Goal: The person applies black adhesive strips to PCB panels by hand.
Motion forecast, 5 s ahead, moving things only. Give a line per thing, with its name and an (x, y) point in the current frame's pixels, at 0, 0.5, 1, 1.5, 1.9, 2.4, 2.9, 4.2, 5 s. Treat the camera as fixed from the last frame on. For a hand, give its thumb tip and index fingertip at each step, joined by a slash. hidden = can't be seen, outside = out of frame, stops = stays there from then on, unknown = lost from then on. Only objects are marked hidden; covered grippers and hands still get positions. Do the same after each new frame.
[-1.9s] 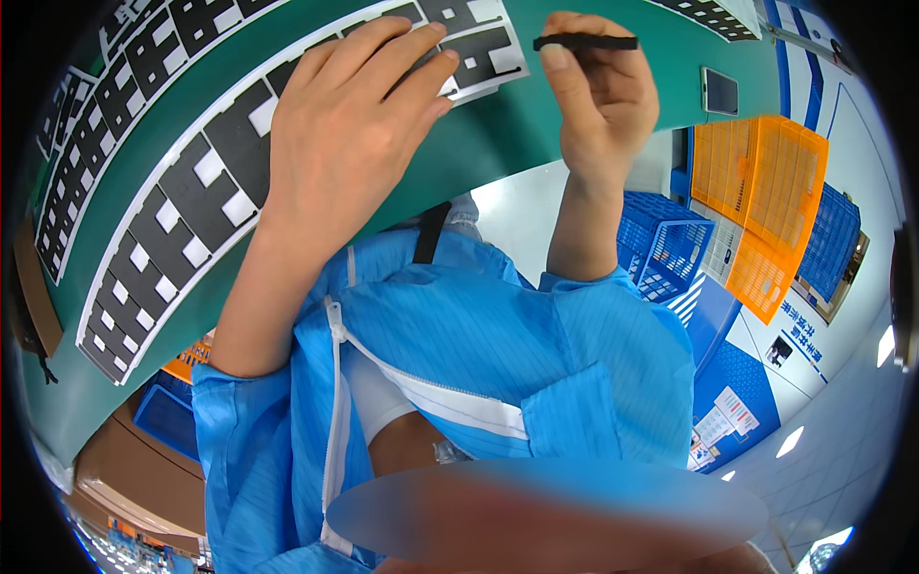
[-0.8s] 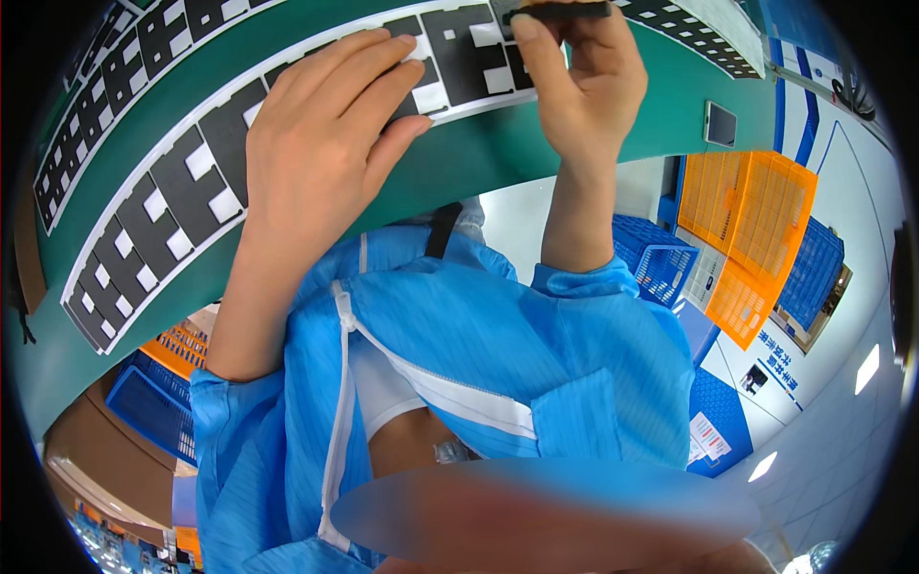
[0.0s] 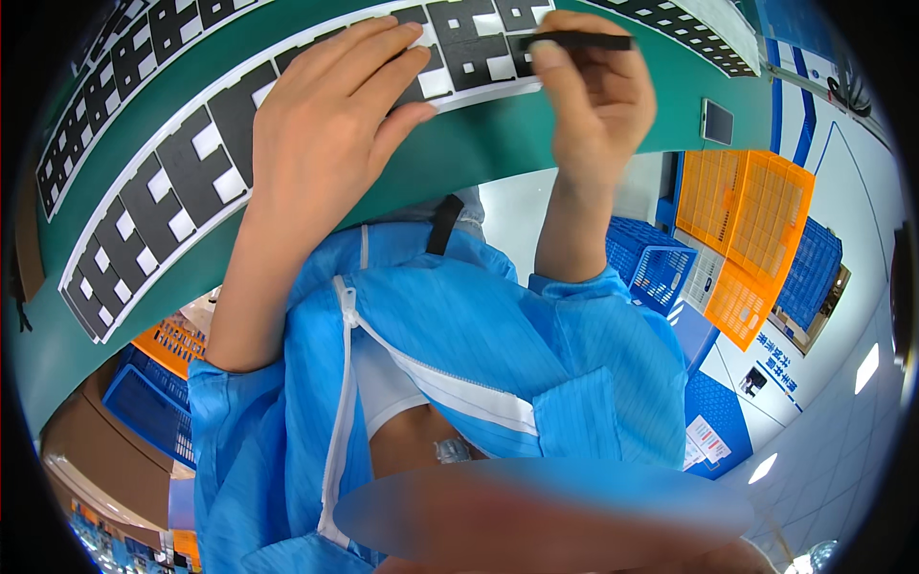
black adhesive strip stick: (580, 40) (427, 66) (462, 17) outside (383, 9) (338, 29) (391, 49) (264, 60) (299, 98)
left hand: (413, 108)/(424, 53) (360, 131)/(355, 91) (361, 129)/(360, 89) (363, 129)/(360, 90) (324, 154)/(307, 100) (318, 152)/(296, 101) (314, 148)/(296, 96) (254, 178)/(228, 137) unknown
right hand: (540, 50)/(560, 17) (409, 90)/(404, 63) (420, 46)/(432, 25) (433, 11)/outside (363, 29)/outside (331, 59)/(325, 31) (363, 98)/(353, 59) (256, 91)/(234, 76) (289, 148)/(272, 125)

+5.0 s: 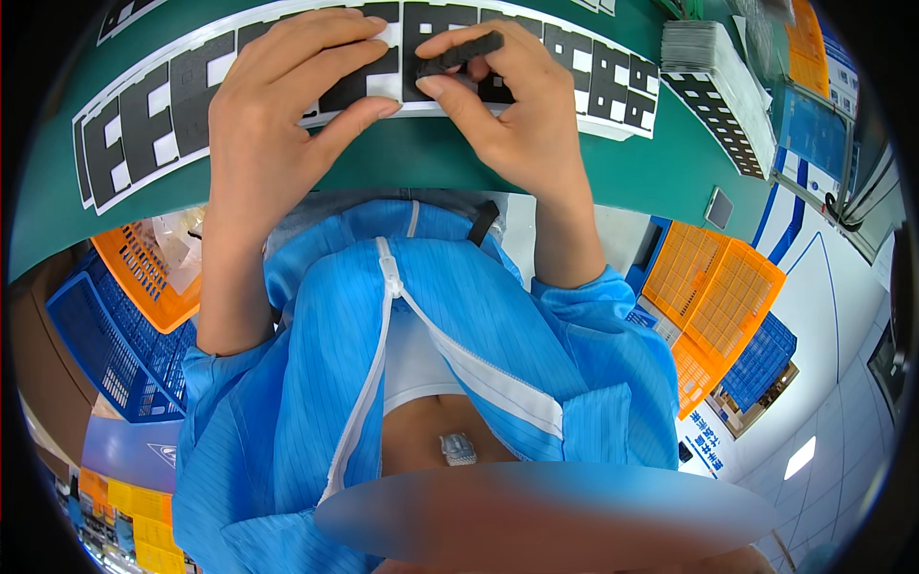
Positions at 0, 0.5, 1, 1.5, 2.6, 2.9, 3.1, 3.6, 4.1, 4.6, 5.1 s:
black adhesive strip stick: (462, 53) (550, 39) outside outside (411, 54) (505, 6) (457, 2) (300, 60) outside outside hidden
right hand: (423, 91)/(427, 61) (484, 59)/(496, 25) (364, 30)/(366, 5) (384, 13)/outside (366, 91)/(362, 67) (438, 40)/(442, 8) (385, 34)/outside (273, 106)/(253, 81) (313, 31)/(317, 6) (301, 19)/(302, 0) (286, 10)/outside

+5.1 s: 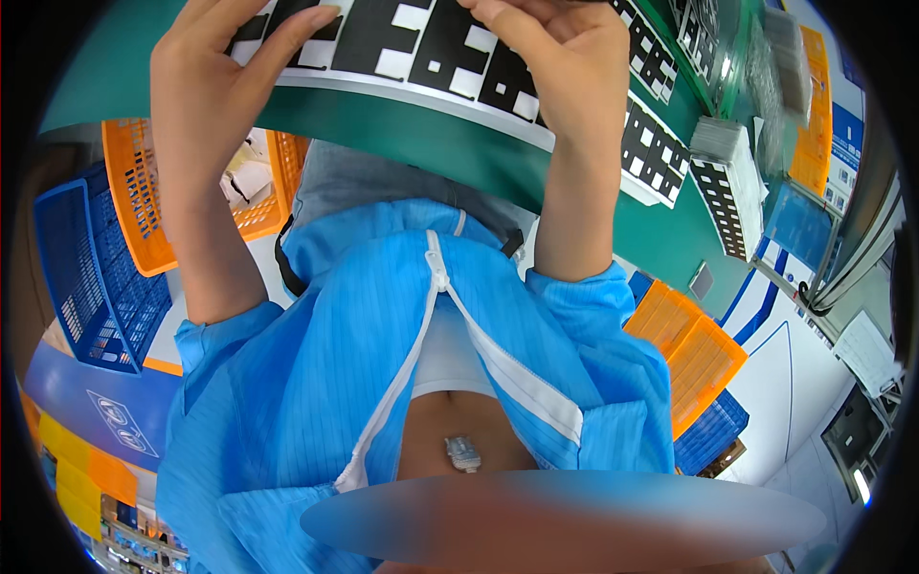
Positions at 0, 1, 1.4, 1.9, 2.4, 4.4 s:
black adhesive strip stick: hidden hidden hidden hidden (439, 1) (319, 7)
left hand: (310, 27)/outside (299, 12)/outside (307, 13)/outside (313, 16)/outside (307, 14)/outside (267, 2)/outside
right hand: (477, 4)/outside outside outside (382, 4)/outside (386, 33)/(392, 8) (292, 40)/(290, 18)

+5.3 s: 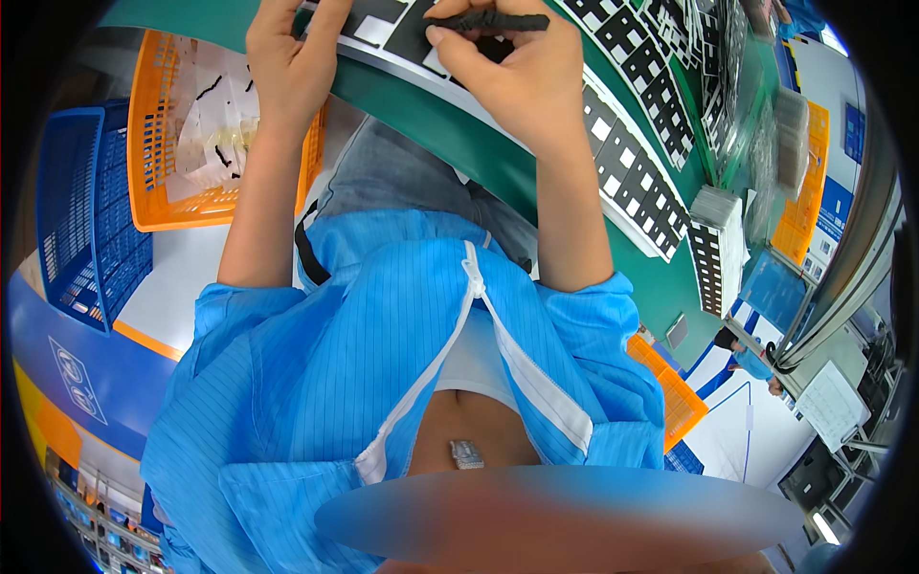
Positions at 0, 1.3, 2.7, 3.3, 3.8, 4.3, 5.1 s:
black adhesive strip stick: (488, 22) hidden hidden (674, 212) (683, 279) (669, 277) (664, 266)
long white sheet of black panels: (597, 129) (597, 129) (597, 129) (597, 129) (602, 152) (627, 158) (616, 33)
long white sheet of black panels: hidden hidden hidden hidden hidden (556, 149) (592, 144)
left hand: outside (365, 2)/outside outside (490, 117)/(564, 58) (450, 94)/(556, 47) (524, 56)/(644, 50) (537, 176)/(643, 150)
right hand: (430, 37)/(439, 19) outside outside (645, 174)/(669, 177) (684, 259)/(688, 257) (673, 260)/(673, 257) (658, 247)/(664, 242)

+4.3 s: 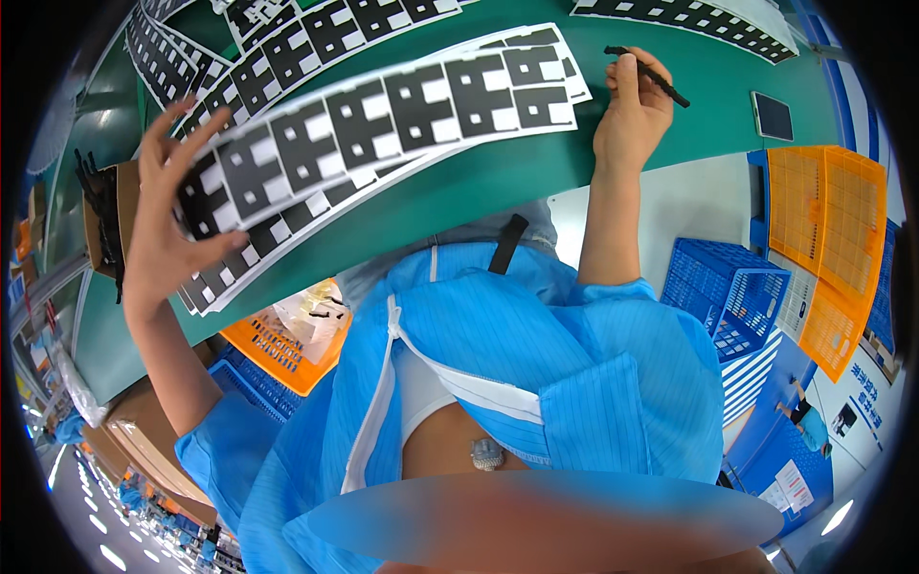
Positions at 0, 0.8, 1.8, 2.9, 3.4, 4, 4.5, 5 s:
black adhesive strip stick: (652, 75) (615, 78) (589, 67) (610, 71) (567, 118) (547, 74) (494, 75) (543, 109)
long white sheet of black panels: (352, 126) (210, 133) stops
long white sheet of black panels: (327, 201) (334, 157) (310, 189) stops
left hand: (230, 236)/(221, 119) (387, 191)/(380, 73) (484, 153)/(504, 104) (485, 142)/(507, 103) (482, 144)/(499, 105) (450, 177)/(447, 136) (450, 164)/(453, 140) (450, 168)/(448, 136)
right hand: (626, 55)/(630, 50) (577, 73)/(579, 58) (528, 73)/(535, 48) (554, 82)/(559, 57) (536, 108)/(534, 84) (496, 96)/(496, 69) (457, 82)/(454, 63) (487, 126)/(486, 102)

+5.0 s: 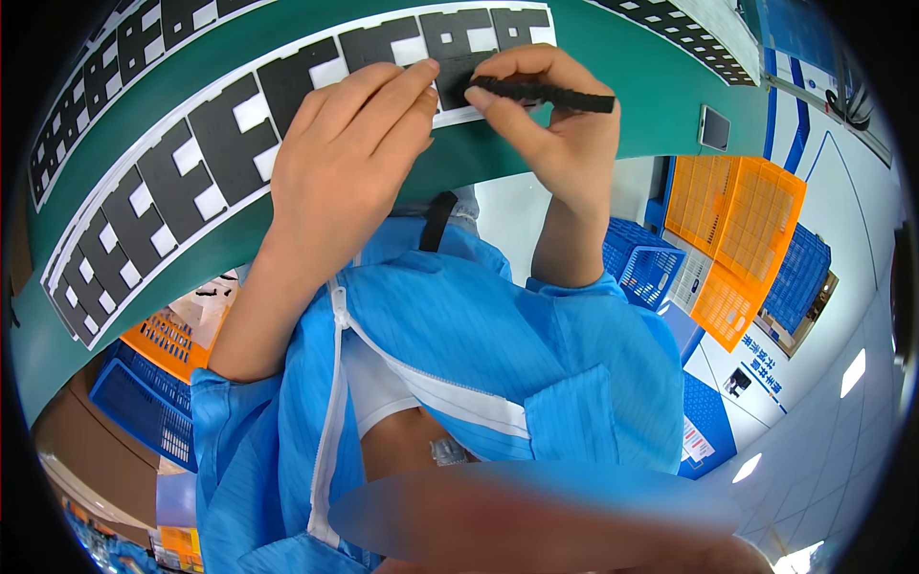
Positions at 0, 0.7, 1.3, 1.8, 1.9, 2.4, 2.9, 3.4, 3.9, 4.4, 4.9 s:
black adhesive strip stick: (546, 93) (525, 92) (526, 29) (423, 44) outside (456, 91) (436, 3) (379, 30) (405, 89) (497, 8) (298, 22)
left hand: (410, 134)/(422, 97) (415, 137)/(427, 96) (392, 149)/(394, 106) (369, 136)/(359, 96) (370, 136)/(360, 96) unknown
right hand: (471, 95)/(481, 68) (465, 89)/(474, 64) (435, 42)/(452, 14) (389, 45)/(394, 23) (426, 31)/(439, 9) (405, 101)/(405, 73) (339, 54)/(355, 27) (323, 55)/(333, 31) (342, 122)/(339, 88) (403, 26)/outside (243, 90)/(240, 64)

